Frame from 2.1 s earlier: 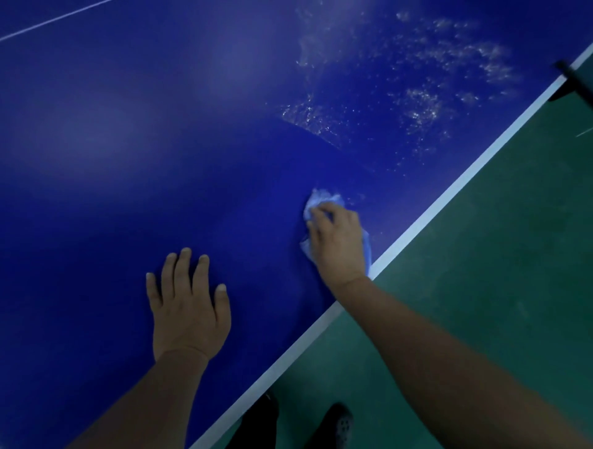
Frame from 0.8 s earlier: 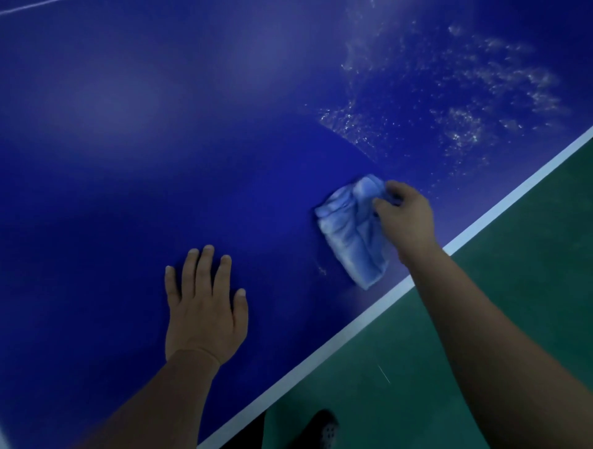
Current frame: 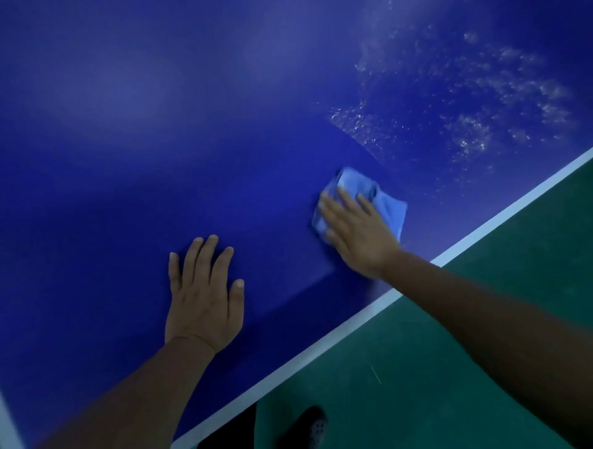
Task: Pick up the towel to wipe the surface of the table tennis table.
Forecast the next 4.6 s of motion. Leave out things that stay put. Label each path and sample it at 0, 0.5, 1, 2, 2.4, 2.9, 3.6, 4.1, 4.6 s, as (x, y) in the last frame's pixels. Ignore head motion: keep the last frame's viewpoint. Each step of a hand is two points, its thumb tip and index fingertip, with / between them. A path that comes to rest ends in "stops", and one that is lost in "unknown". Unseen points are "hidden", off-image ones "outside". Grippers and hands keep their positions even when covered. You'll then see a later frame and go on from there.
light blue towel: (359, 213) (405, 232) (357, 216) (291, 93) (315, 74) (262, 117) (296, 63) (344, 129) (429, 209)
left hand: (235, 279)/(223, 253) (236, 277)/(223, 252) (238, 279)/(222, 253) (272, 206)/(254, 188) (274, 198)/(254, 187) (266, 198)/(237, 174) (267, 199)/(247, 182) (270, 198)/(247, 183) (272, 205)/(252, 185)
right hand: (328, 227)/(324, 202) (372, 219)/(379, 197) (327, 209)/(338, 185) (260, 95)/(264, 75) (283, 68)/(287, 46) (253, 140)/(228, 119) (278, 71)/(262, 50) (327, 144)/(311, 124) (405, 211)/(402, 188)

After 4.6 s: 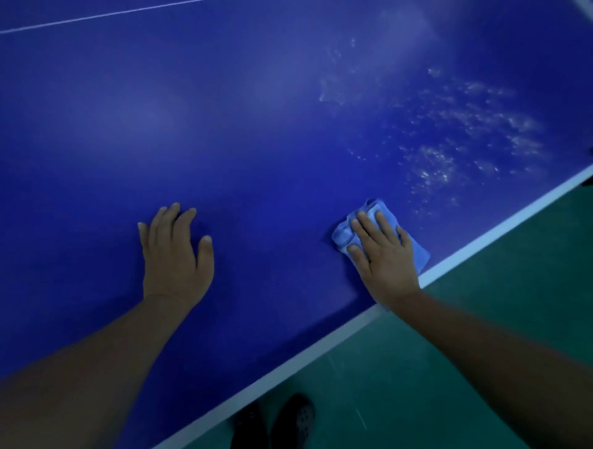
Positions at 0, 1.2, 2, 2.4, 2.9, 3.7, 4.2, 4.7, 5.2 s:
light blue towel: (380, 243) (398, 289) (375, 264) (353, 263) (340, 203) (295, 42) (286, 23) (301, 9) (339, 8)
left hand: (204, 236)/(190, 215) (298, 256)/(288, 233) (257, 254)/(260, 234) (235, 246)/(234, 225) (254, 177)/(246, 159) (261, 103)/(237, 99) (260, 106)/(238, 102) (260, 106)/(238, 105) (261, 105)/(238, 107)
right hand: (353, 244)/(354, 220) (392, 292)/(379, 289) (356, 272)/(349, 254) (332, 270)/(327, 246) (324, 217)/(312, 199) (281, 50)/(267, 39) (262, 12)/outside outside outside

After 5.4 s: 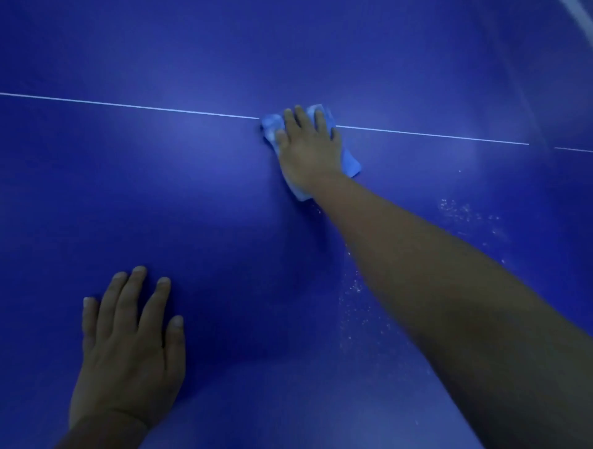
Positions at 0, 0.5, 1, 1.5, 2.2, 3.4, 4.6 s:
light blue towel: (309, 150) (339, 196) (327, 226) (266, 308) (342, 382) outside outside
left hand: (178, 318)/(161, 285) (175, 318)/(159, 283) (175, 317)/(158, 282) (171, 317)/(156, 281) outside/(119, 409) outside outside
right hand: (284, 134)/(289, 116) (312, 196)/(303, 171) (307, 243)/(289, 219) (251, 346)/(222, 321) (317, 409)/(293, 369) outside outside

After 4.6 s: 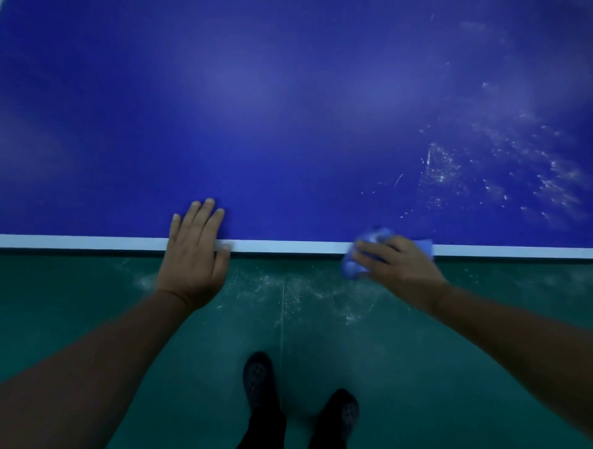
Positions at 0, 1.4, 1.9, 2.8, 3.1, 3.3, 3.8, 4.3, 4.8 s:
light blue towel: (382, 254) (427, 195) (322, 180) (322, 203) (318, 197) (346, 159) (306, 164) (353, 174) (279, 179)
left hand: (224, 242)/(217, 213) (258, 214)/(250, 198) (252, 209)/(248, 195) (233, 216)/(232, 197) (246, 213)/(239, 196) (248, 210)/(239, 197) (246, 209)/(235, 192) (248, 211)/(238, 195) (177, 242)/(173, 223)
right hand: (362, 267)/(354, 257) (423, 172)/(428, 160) (305, 184)/(298, 172) (329, 192)/(329, 162) (316, 195)/(321, 175) (342, 152)/(352, 133) (300, 161)/(299, 142) (350, 160)/(347, 155) (276, 173)/(270, 160)

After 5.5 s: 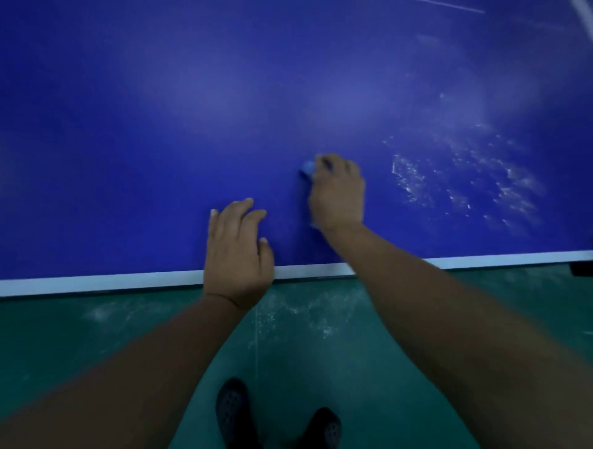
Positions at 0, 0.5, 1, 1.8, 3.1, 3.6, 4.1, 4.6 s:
light blue towel: (320, 187) (371, 225) (358, 213) (437, 210) (372, 156) (384, 99) (363, 30) (421, 16)
left hand: (259, 241)/(259, 216) (291, 238)/(281, 218) (306, 197)/(300, 180) (312, 184)/(298, 165) (312, 178)/(301, 168) (339, 78)/(325, 71) (347, 64)/(329, 61) (346, 68)/(328, 61)
right hand: (324, 188)/(322, 166) (363, 225)/(367, 211) (358, 217)/(360, 190) (434, 203)/(441, 197) (373, 156)/(367, 138) (386, 104)/(374, 88) (365, 27)/(352, 18) (422, 15)/(426, 3)

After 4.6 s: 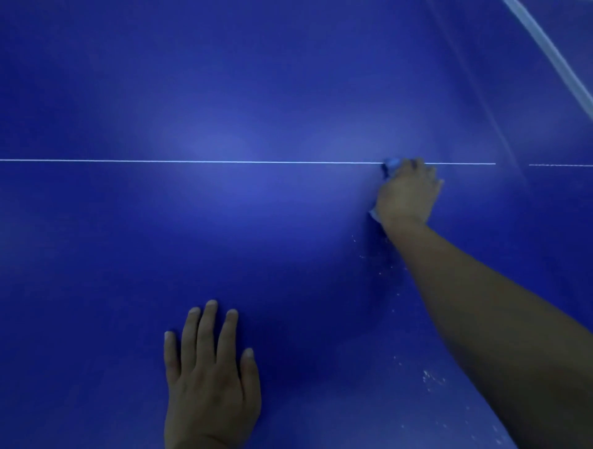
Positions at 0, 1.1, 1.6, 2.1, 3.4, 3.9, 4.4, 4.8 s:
light blue towel: (393, 187) (437, 201) (431, 199) (425, 198) hidden hidden outside outside
left hand: (246, 351)/(227, 315) (247, 350)/(226, 316) (245, 350)/(226, 316) (246, 349)/(226, 315) (252, 350)/(230, 310) outside outside outside
right hand: (394, 189)/(400, 169) (444, 187)/(440, 187) unknown

